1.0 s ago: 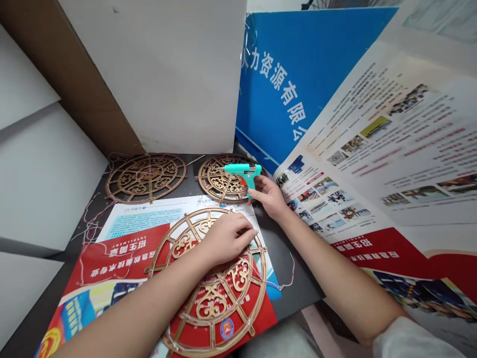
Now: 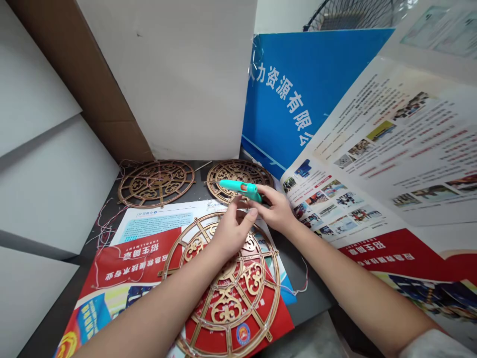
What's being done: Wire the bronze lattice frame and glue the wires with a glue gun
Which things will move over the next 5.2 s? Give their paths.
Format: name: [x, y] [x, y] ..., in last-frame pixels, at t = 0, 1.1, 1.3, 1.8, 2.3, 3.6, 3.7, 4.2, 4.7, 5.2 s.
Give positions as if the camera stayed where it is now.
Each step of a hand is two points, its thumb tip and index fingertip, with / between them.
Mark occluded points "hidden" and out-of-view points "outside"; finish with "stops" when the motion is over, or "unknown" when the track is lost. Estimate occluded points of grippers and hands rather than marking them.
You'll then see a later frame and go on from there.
turquoise hot glue gun: [244, 189] [236, 201] [242, 200] [241, 203] [235, 197] [233, 195] [233, 196] stops
thin wooden stick: hidden [300, 230] [288, 228] [277, 191] [274, 194] [281, 186] [275, 189] [278, 184] [283, 191] [266, 193]
left hand: [257, 209]/[249, 197] [257, 214]/[248, 210] [262, 217]/[252, 211] [263, 222]/[256, 219] [255, 209]/[254, 206] [254, 204]/[248, 202] [256, 206]/[250, 203] [256, 210]/[251, 203] [255, 209]/[253, 210] [253, 205]/[255, 209]
right hand: [251, 201]/[249, 187] [278, 218]/[287, 219] [275, 213]/[282, 217] [277, 181]/[284, 183] [297, 169]/[263, 192] [278, 183]/[268, 193] [272, 183]/[262, 189] [270, 192]/[269, 180] [283, 181]/[265, 191] [263, 189]/[252, 192]

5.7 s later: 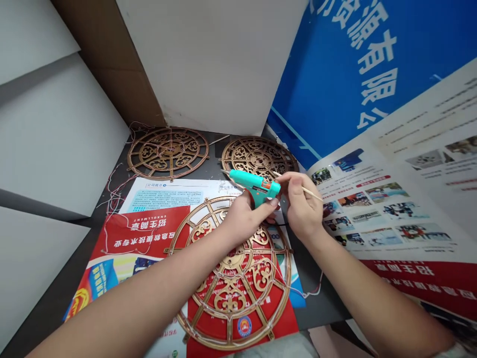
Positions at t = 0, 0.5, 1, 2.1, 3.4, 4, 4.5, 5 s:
turquoise hot glue gun: [256, 186] [260, 185] [264, 184] [261, 188] [259, 191] [259, 191] [265, 185] [268, 179]
left hand: [282, 199]/[274, 199] [282, 200]/[274, 196] [260, 188]/[275, 188] [255, 195]/[270, 191] [251, 177]/[268, 183] [249, 177]/[270, 184] [276, 204]/[274, 184] [277, 198]/[264, 187]
right hand: [294, 180]/[280, 182] [278, 185]/[284, 179] [283, 180]/[287, 178] [279, 182]/[282, 179] [275, 187]/[280, 183] [276, 188]/[280, 183] [283, 182]/[288, 180] [292, 176]/[296, 175]

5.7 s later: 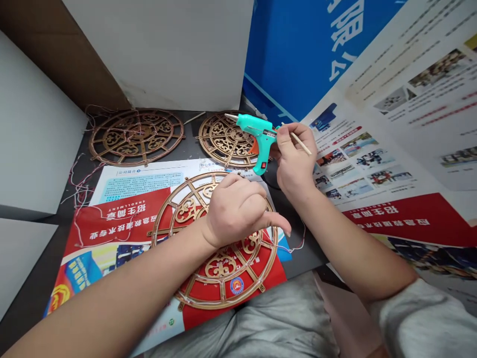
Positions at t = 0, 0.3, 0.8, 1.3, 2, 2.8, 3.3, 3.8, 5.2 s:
turquoise hot glue gun: [259, 132] [257, 136] [254, 139] [251, 142] [250, 143] [250, 143] [255, 135] [250, 141] [241, 151]
thin wooden stick: [297, 139] [294, 140] [290, 141] [286, 142] [284, 143] [284, 141] [294, 136] [293, 136] hidden
left hand: [287, 228]/[256, 209] [285, 216]/[265, 202] [276, 210]/[274, 203] [277, 208]/[267, 203] [278, 210]/[269, 205] [296, 314]/[273, 275] [262, 186]/[243, 169] [270, 163]/[254, 155] [269, 164]/[255, 157]
right hand: [281, 127]/[284, 131] [277, 128]/[281, 132] [272, 130]/[276, 133] [269, 132]/[274, 136] [267, 134]/[273, 136] [267, 133]/[271, 135] [279, 127]/[279, 129] [281, 126]/[278, 126] [270, 130]/[264, 138]

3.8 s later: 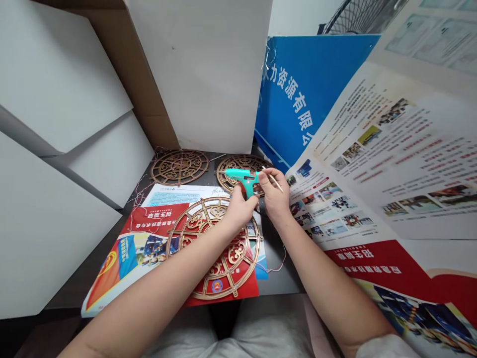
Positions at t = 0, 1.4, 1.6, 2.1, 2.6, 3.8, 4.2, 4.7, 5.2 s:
turquoise hot glue gun: [245, 179] [239, 184] [239, 186] [241, 186] [245, 191] hidden [231, 184] [238, 185] [242, 187]
thin wooden stick: [273, 179] hidden hidden hidden [264, 168] [270, 176] [263, 184] [261, 189] [264, 192]
left hand: [258, 195]/[250, 188] [255, 196]/[250, 190] [254, 198]/[253, 194] [255, 198]/[255, 193] [260, 203]/[257, 201] unknown
right hand: [261, 172]/[265, 171] [262, 173]/[261, 177] [257, 175]/[259, 177] [255, 189]/[257, 188] [260, 163]/[263, 161] [266, 173]/[273, 174] [259, 183]/[267, 183] [260, 193]/[263, 195] [274, 197]/[270, 199]

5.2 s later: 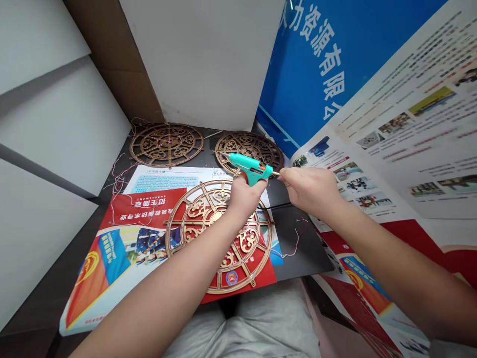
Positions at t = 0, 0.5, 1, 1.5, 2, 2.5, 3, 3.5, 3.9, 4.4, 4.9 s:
turquoise hot glue gun: [252, 168] [254, 169] [256, 170] [247, 168] [253, 169] [256, 171] [256, 170] [256, 171] [265, 173] [277, 177] [241, 164]
thin wooden stick: [277, 174] [278, 176] [278, 177] [276, 175] [277, 176] [278, 176] [278, 176] [277, 176] [278, 172] [279, 166] [280, 159]
left hand: [267, 178]/[262, 181] [269, 179]/[263, 184] [269, 182]/[265, 186] [265, 175]/[260, 179] [267, 179]/[262, 184] [268, 181]/[266, 185] [268, 181]/[267, 183] [268, 181]/[268, 183] [271, 185]/[267, 186] [277, 189]/[273, 186] [263, 165]/[260, 174]
right hand: [290, 179]/[284, 182] [291, 183]/[283, 184] [291, 184]/[282, 184] [279, 181]/[280, 187] [282, 182]/[279, 183] [285, 184]/[280, 186] [286, 185]/[282, 187] [282, 184]/[281, 188] [280, 181]/[276, 184] [287, 183]/[282, 184] [287, 173]/[293, 171]

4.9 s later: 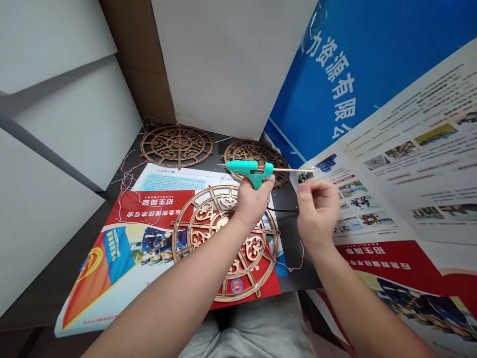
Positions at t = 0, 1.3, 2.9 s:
turquoise hot glue gun: [252, 171] [286, 165] [279, 242]
thin wooden stick: [291, 170] [324, 171] [331, 221]
left hand: [275, 174]/[269, 182] [283, 185]/[265, 191] [193, 219]/[182, 223]
right hand: [299, 184]/[304, 183] [274, 171]/[271, 177] [278, 247]/[291, 250]

